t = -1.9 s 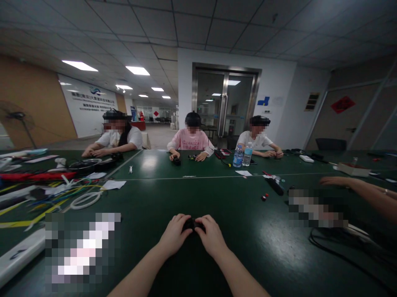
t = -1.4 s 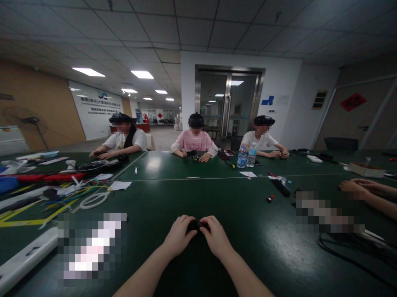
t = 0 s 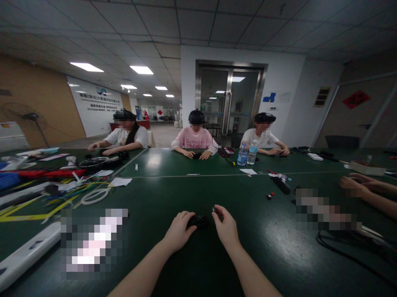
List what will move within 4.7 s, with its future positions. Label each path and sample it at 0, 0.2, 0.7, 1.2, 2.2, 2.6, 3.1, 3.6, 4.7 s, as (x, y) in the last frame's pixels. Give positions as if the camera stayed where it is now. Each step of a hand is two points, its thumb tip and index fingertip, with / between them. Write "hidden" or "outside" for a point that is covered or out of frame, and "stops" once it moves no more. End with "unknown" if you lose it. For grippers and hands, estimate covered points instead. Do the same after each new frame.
small battery: (215, 210) (206, 215) hidden hidden hidden hidden hidden hidden hidden
right hand: (215, 213)/(214, 206) (207, 219)/(204, 212) (202, 225)/(198, 219) stops

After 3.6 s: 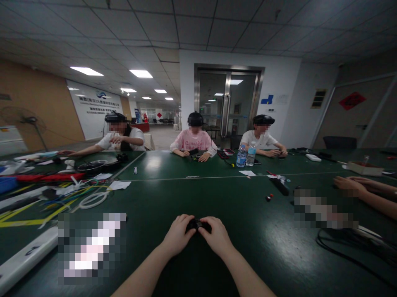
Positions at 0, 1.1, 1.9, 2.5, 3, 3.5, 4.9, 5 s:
right hand: (202, 229)/(199, 222) (201, 229)/(200, 221) (201, 228)/(197, 221) (202, 227)/(196, 221) (204, 224)/(198, 218) (225, 212)/(223, 206) (200, 227)/(196, 220) (200, 228)/(197, 221)

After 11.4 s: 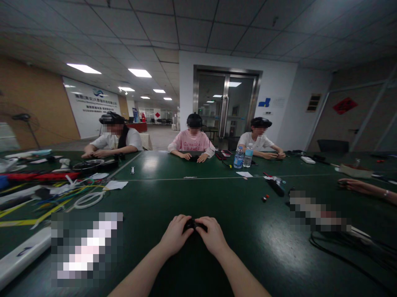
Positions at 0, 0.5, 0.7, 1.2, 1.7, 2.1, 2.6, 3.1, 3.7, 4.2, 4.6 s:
small battery: hidden hidden hidden hidden (207, 215) (216, 212) (210, 215) hidden hidden hidden hidden
right hand: (199, 227)/(194, 221) (199, 228)/(194, 221) (199, 228)/(194, 221) (199, 226)/(195, 219) (208, 219)/(204, 211) (216, 216)/(215, 208) (211, 219)/(209, 209) (198, 228)/(193, 221) stops

